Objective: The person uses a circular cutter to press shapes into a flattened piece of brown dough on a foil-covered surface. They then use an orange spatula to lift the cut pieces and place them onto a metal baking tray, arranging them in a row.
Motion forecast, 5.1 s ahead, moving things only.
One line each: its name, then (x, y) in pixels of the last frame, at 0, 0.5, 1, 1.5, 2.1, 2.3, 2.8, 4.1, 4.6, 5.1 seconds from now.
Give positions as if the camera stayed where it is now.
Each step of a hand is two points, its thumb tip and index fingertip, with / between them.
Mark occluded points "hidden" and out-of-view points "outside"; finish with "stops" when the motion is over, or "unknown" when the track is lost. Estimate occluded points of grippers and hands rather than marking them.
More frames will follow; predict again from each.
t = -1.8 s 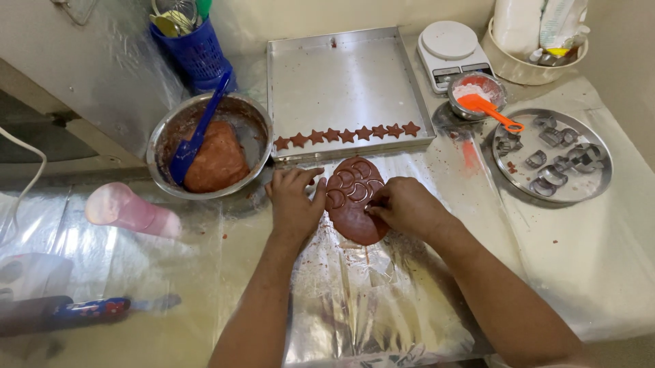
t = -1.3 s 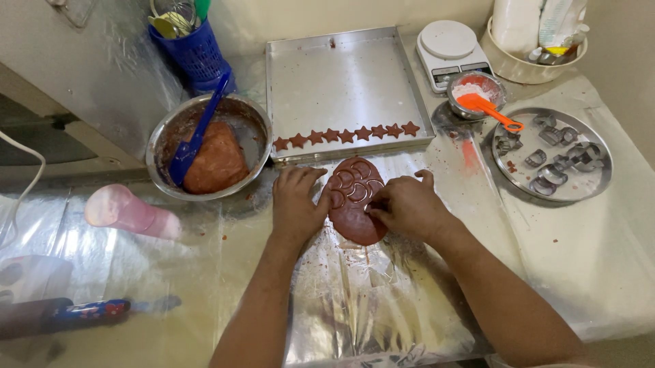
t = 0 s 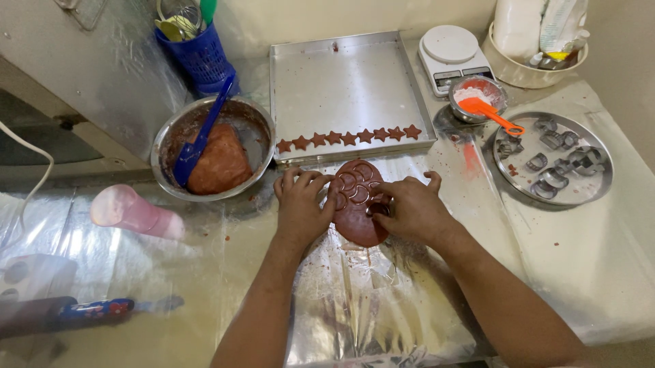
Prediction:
metal crescent cookie cutter: (377, 208) (376, 208) (377, 208) (371, 208) (370, 202) (368, 198) (375, 199) (346, 215) stops
left hand: (335, 193)/(333, 181) (336, 194)/(336, 181) (341, 200)/(341, 183) (363, 215)/(362, 196) (364, 225)/(367, 190) (361, 217)/(364, 189) (374, 211)/(366, 174) (339, 233)/(355, 194) stops
right hand: (378, 217)/(374, 195) (381, 218)/(372, 190) (382, 213)/(373, 186) (371, 212)/(369, 177) (365, 204)/(369, 177) (362, 202)/(367, 174) (396, 171)/(363, 162) (375, 175)/(370, 170) (373, 179)/(369, 172) (374, 191)/(369, 177)

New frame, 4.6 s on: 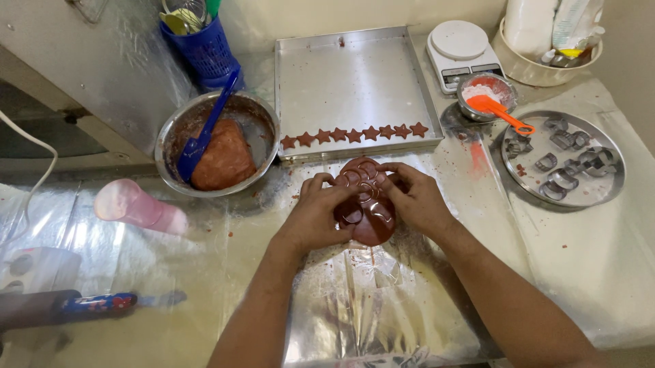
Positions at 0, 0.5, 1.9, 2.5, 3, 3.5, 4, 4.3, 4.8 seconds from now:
left hand: (351, 233)/(362, 190) (347, 230)/(359, 190) (350, 224)/(351, 191) (346, 224)/(339, 217) (346, 223)/(340, 217) (347, 222)/(337, 217) (342, 211)/(347, 182) (339, 206)/(343, 180) (334, 204)/(340, 183)
right hand: (378, 178)/(375, 170) (379, 190)/(374, 175) (361, 223)/(368, 216) (361, 224)/(357, 210) (361, 223)/(366, 215) (360, 225)/(354, 204) (400, 193)/(385, 174) (391, 191)/(378, 173) (378, 200)/(374, 192)

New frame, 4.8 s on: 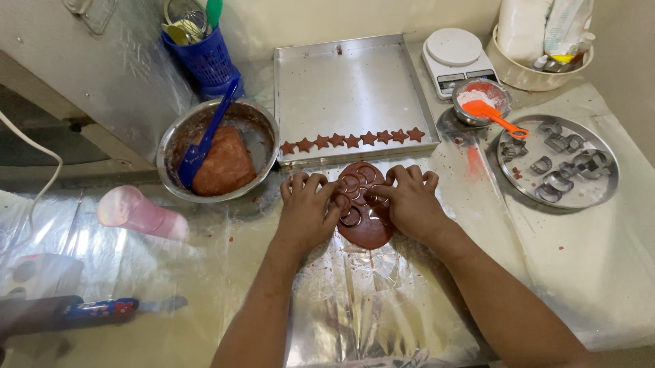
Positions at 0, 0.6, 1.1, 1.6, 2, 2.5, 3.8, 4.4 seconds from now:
left hand: (333, 208)/(339, 187) (340, 224)/(345, 199) (348, 229)/(347, 211) (351, 228)/(345, 216) (352, 239)/(357, 210) (353, 233)/(362, 198) (360, 244)/(359, 222) (359, 246)/(356, 231)
right hand: (377, 204)/(373, 196) (389, 201)/(386, 209) (362, 226)/(355, 198) (387, 193)/(377, 183) (390, 193)/(380, 179) (391, 192)/(381, 180) (367, 240)/(373, 234) (369, 240)/(376, 232)

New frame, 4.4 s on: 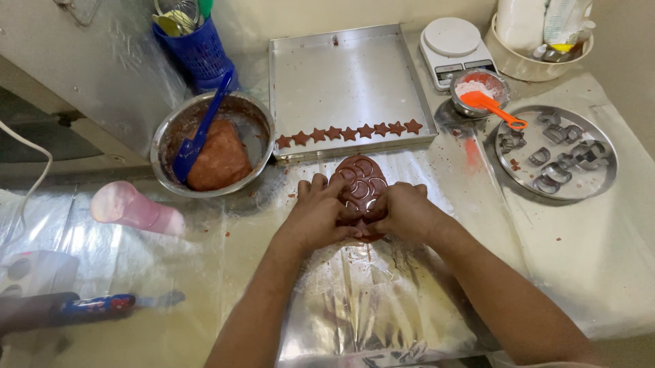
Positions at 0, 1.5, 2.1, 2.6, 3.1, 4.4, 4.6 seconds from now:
metal crescent cookie cutter: (353, 220) (358, 225) (359, 225) (359, 225) (360, 224) (377, 220) (378, 221)
left hand: (356, 239)/(354, 224) (332, 210)/(332, 198) (329, 209)/(333, 187) (330, 206)/(333, 185) (330, 205)/(332, 184) (330, 207)/(333, 187) (342, 214)/(344, 193)
right hand: (366, 233)/(373, 225) (359, 238)/(365, 232) (359, 236)/(356, 228) (357, 236)/(355, 228) (355, 240)/(356, 227) (385, 238)/(357, 194) (390, 241)/(362, 191)

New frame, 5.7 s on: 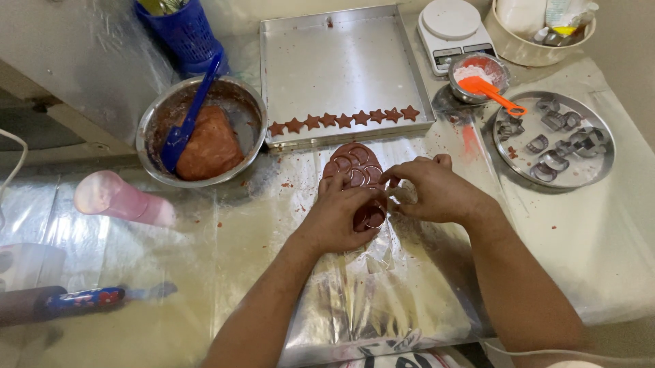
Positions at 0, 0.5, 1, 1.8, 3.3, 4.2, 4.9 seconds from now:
metal crescent cookie cutter: (393, 197) (390, 204) (382, 212) (378, 210) (376, 212) (376, 213) (381, 206)
left hand: (375, 235)/(379, 194) (373, 237)/(382, 196) (371, 234)/(377, 195) (370, 234)/(376, 193) (316, 173)/(321, 148) (313, 179)/(324, 154) (312, 179)/(323, 153)
right hand: (395, 211)/(388, 185) (392, 221)/(392, 213) (391, 225)/(392, 218) (389, 217)/(391, 218) (373, 233)/(379, 218) (374, 234)/(380, 219) (372, 229)/(373, 202)

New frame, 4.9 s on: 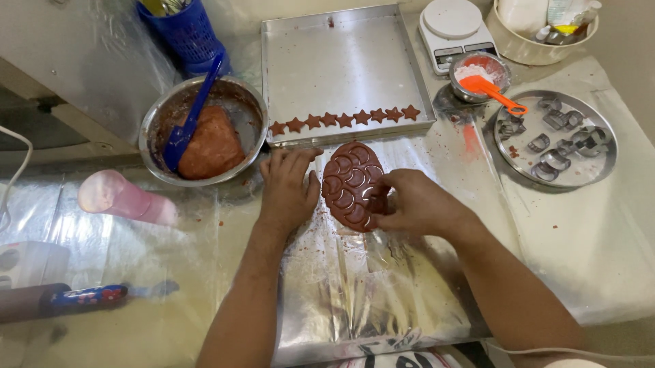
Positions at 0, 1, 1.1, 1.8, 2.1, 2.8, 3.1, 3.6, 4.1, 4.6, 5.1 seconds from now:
metal crescent cookie cutter: (380, 204) (477, 145) (478, 141) (479, 132) stops
orange spatula: (488, 90) (488, 90) (488, 90) (495, 91) (505, 83) (513, 94) (442, 127) (427, 142) (422, 151) (413, 152) (401, 153)
left hand: (312, 178)/(323, 152) (313, 179)/(321, 154) (314, 178)/(321, 155) (313, 178)/(321, 156) (314, 178)/(321, 156) (318, 178)/(324, 156) (337, 176)/(335, 153) (349, 154)/(340, 151) (356, 152)/(354, 146) (358, 162)/(360, 153) (372, 171)/(361, 157)
right hand: (371, 227)/(372, 201) (483, 147)/(491, 132) (486, 139)/(491, 129) (507, 98)/(511, 95) (527, 92)/(522, 87) (566, 94)/(556, 99) (472, 105)/(472, 113) (449, 158)/(453, 150) (447, 155)/(445, 152) (438, 156)/(434, 152) (427, 156)/(423, 153)

